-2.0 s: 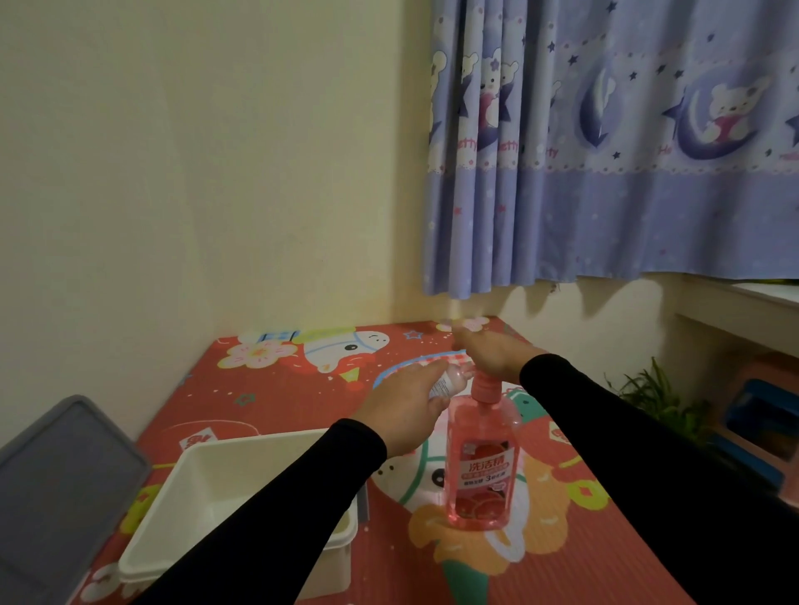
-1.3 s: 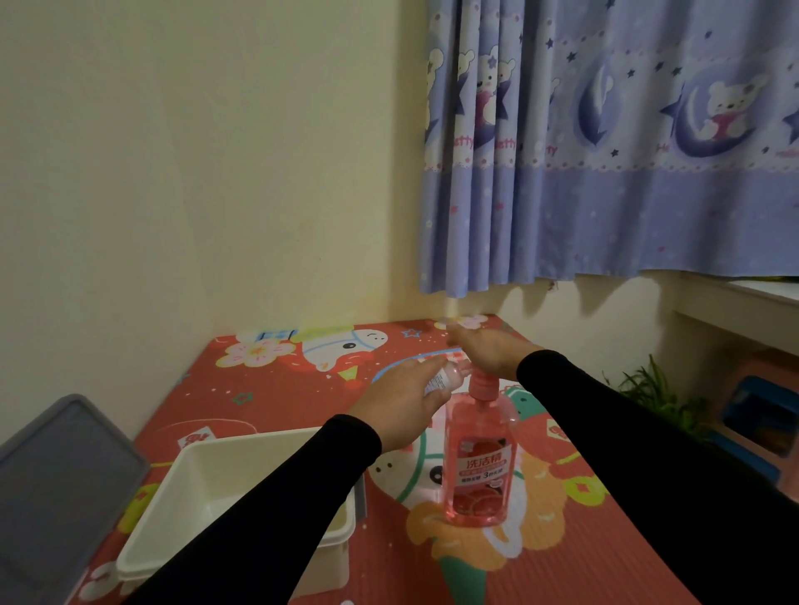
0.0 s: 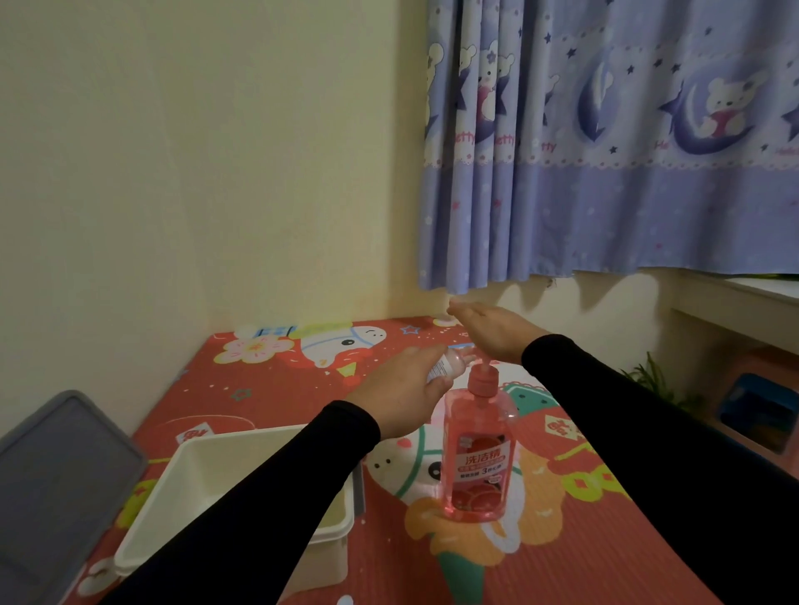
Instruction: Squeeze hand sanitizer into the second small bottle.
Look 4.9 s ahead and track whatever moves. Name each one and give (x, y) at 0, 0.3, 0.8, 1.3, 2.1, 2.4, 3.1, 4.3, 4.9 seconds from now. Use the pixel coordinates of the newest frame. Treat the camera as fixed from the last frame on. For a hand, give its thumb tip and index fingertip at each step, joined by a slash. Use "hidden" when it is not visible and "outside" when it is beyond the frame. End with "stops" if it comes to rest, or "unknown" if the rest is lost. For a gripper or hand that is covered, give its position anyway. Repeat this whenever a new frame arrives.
right hand: (454, 300)/(450, 312) (447, 316)/(445, 325) (450, 315)/(442, 327) (450, 314)/(443, 327) (449, 297)/(446, 317) (455, 319)/(444, 332) (448, 304)/(438, 327) (448, 296)/(444, 320) (445, 294)/(439, 323)

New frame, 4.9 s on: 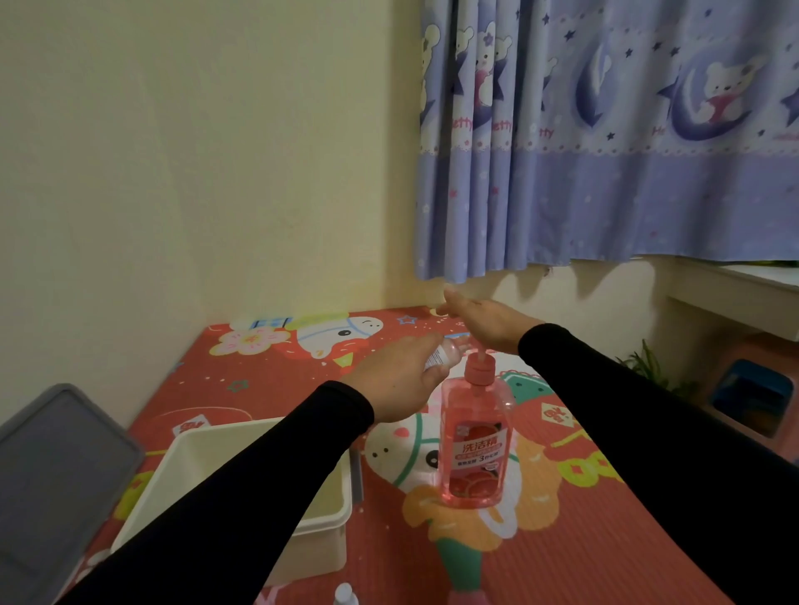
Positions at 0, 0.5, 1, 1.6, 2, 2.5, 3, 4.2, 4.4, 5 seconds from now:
right hand: (442, 282)/(436, 311) (446, 288)/(434, 311) (444, 289)/(435, 317) (446, 285)/(434, 313) (443, 302)/(433, 328) (452, 307)/(442, 314) (451, 304)/(453, 309) (447, 299)/(438, 319) (445, 282)/(442, 304) (446, 281)/(441, 309)

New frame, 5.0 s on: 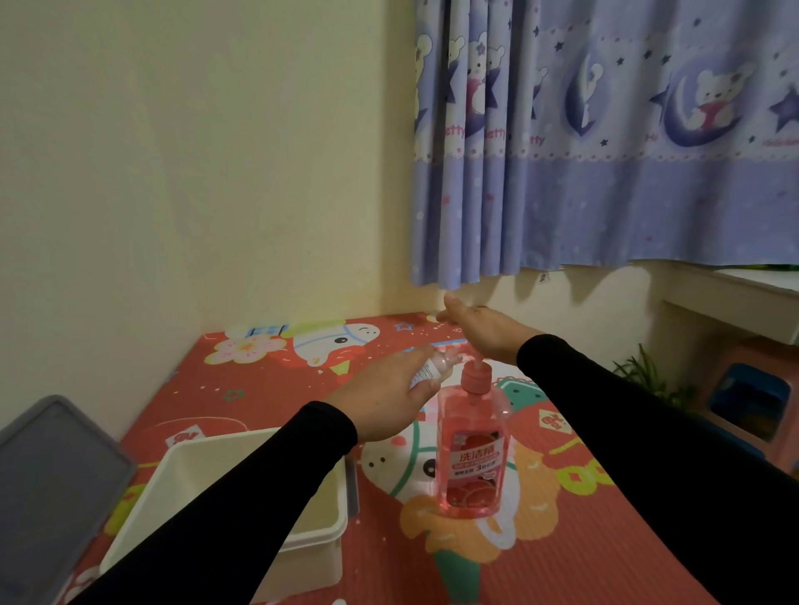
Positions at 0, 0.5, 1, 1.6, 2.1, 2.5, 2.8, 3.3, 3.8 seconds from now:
small clear bottle with white label: (429, 371) (429, 372) (429, 373) (429, 375) (420, 375) (398, 377) (361, 397) (280, 473) (214, 535)
left hand: (440, 373)/(445, 356) (438, 373)/(443, 357) (437, 375)/(441, 360) (440, 377)/(442, 357) (433, 380)/(430, 361) (414, 383)/(409, 361) (380, 400)/(370, 376) (296, 478)/(286, 432) (231, 528)/(220, 487)
right hand: (440, 289)/(436, 317) (440, 292)/(430, 320) (440, 290)/(430, 320) (439, 291)/(435, 319) (455, 278)/(450, 311) (452, 278)/(445, 297) (442, 306)/(438, 327) (388, 428)/(381, 407) outside

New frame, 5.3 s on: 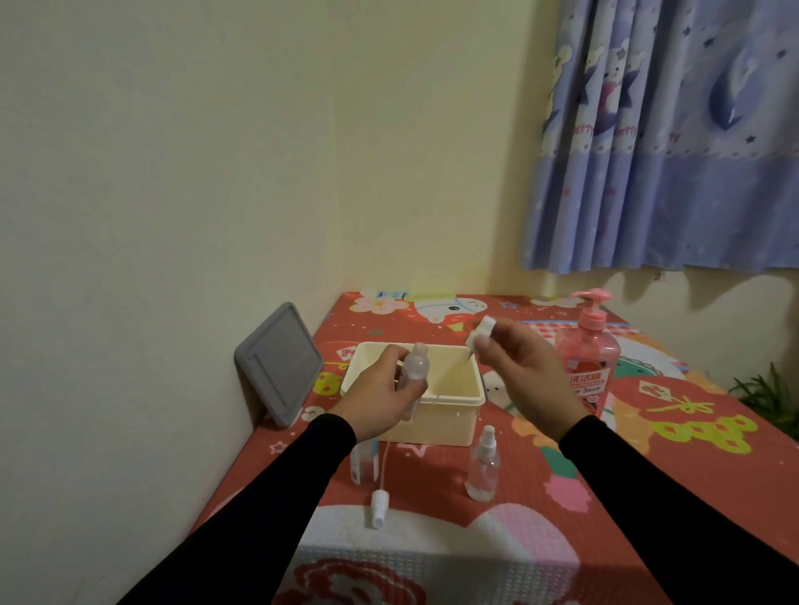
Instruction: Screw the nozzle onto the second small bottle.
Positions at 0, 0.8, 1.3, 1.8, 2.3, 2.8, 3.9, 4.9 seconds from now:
small clear bottle with white label: (413, 375) (431, 375) (444, 381) (446, 387) (450, 389) (451, 383) (448, 370) (451, 378)
white spray nozzle with tube: (481, 333) (506, 306) (467, 339) (469, 338) (471, 334) (475, 335) (475, 336) (481, 344)
left hand: (427, 373)/(417, 361) (445, 383)/(438, 364) (459, 379)/(456, 360) (462, 369)/(468, 360) (456, 367)/(473, 366) (468, 370)/(474, 356) (469, 372)/(464, 352) (470, 380)/(463, 365)
right hand: (477, 338)/(468, 334) (498, 308)/(492, 305) (467, 336)/(453, 339) (471, 337)/(452, 336) (475, 333)/(454, 327) (469, 335)/(467, 348) (464, 338)/(464, 351) (454, 334)/(481, 356)

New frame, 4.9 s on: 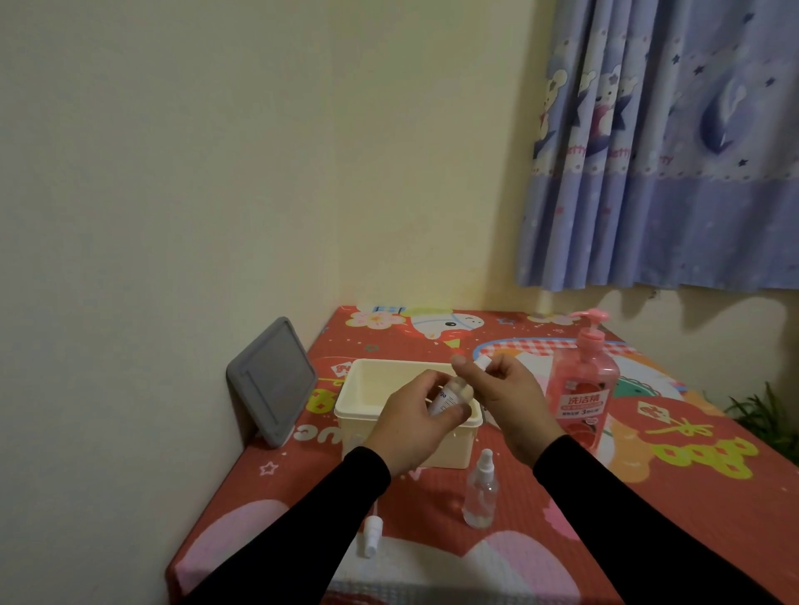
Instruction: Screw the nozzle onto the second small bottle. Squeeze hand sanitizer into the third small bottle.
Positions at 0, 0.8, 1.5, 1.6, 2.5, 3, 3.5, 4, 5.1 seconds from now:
small clear bottle with white label: (448, 399) (443, 396) (452, 416) (452, 417) (447, 400) (433, 438) (429, 471) (431, 482) (431, 482)
white spray nozzle with tube: (479, 365) (465, 362) (466, 363) (467, 363) (462, 362) (438, 403) (432, 442) stops
small clear bottle with blue label: (365, 488) (365, 488) (365, 488) (365, 488) (365, 488) (365, 488) (365, 488) (365, 488) (400, 391)
left hand: (468, 402)/(460, 386) (460, 396)/(456, 383) (464, 399)/(471, 400) (466, 401)/(472, 402) (463, 400)/(457, 403) (448, 437)/(436, 435) (447, 471)/(434, 469) (441, 441)/(438, 429) (396, 397)/(378, 375)
right hand: (452, 355)/(479, 377) (464, 367)/(448, 360) (462, 363)/(446, 363) (461, 365)/(446, 365) (450, 362)/(445, 380) (453, 395)/(456, 378) (475, 427)/(479, 389) (474, 424)/(480, 385) (485, 377)/(489, 347)

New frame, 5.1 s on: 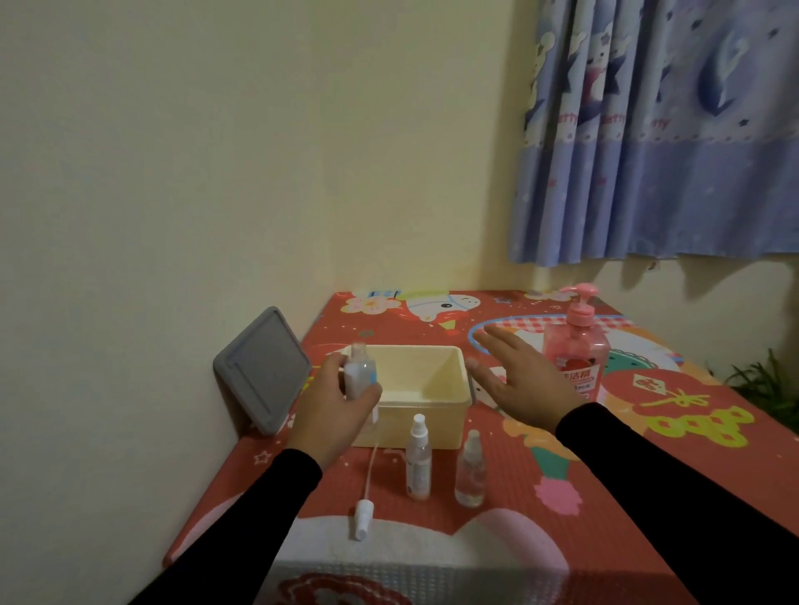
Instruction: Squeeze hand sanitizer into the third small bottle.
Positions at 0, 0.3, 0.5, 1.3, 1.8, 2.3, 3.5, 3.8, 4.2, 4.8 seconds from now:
small clear bottle with blue label: (361, 379) (442, 308) (486, 289) (554, 278) (561, 270) (561, 270) (561, 271) (560, 281) stops
left hand: (379, 382)/(361, 361) (446, 335)/(431, 313) (489, 326)/(476, 305) (549, 318)/(541, 297) (553, 307)/(550, 278) (552, 306)/(548, 277) (554, 309)/(549, 277) (553, 317)/(548, 290) stops
right hand: (469, 359)/(474, 328) (504, 307)/(507, 284) (532, 280)/(536, 262) (578, 246)/(576, 272) (569, 268)/(564, 280) (560, 256)/(559, 271) (561, 262)/(555, 274) (569, 284)/(562, 287) (571, 278)/(563, 275) (565, 276)/(561, 277)

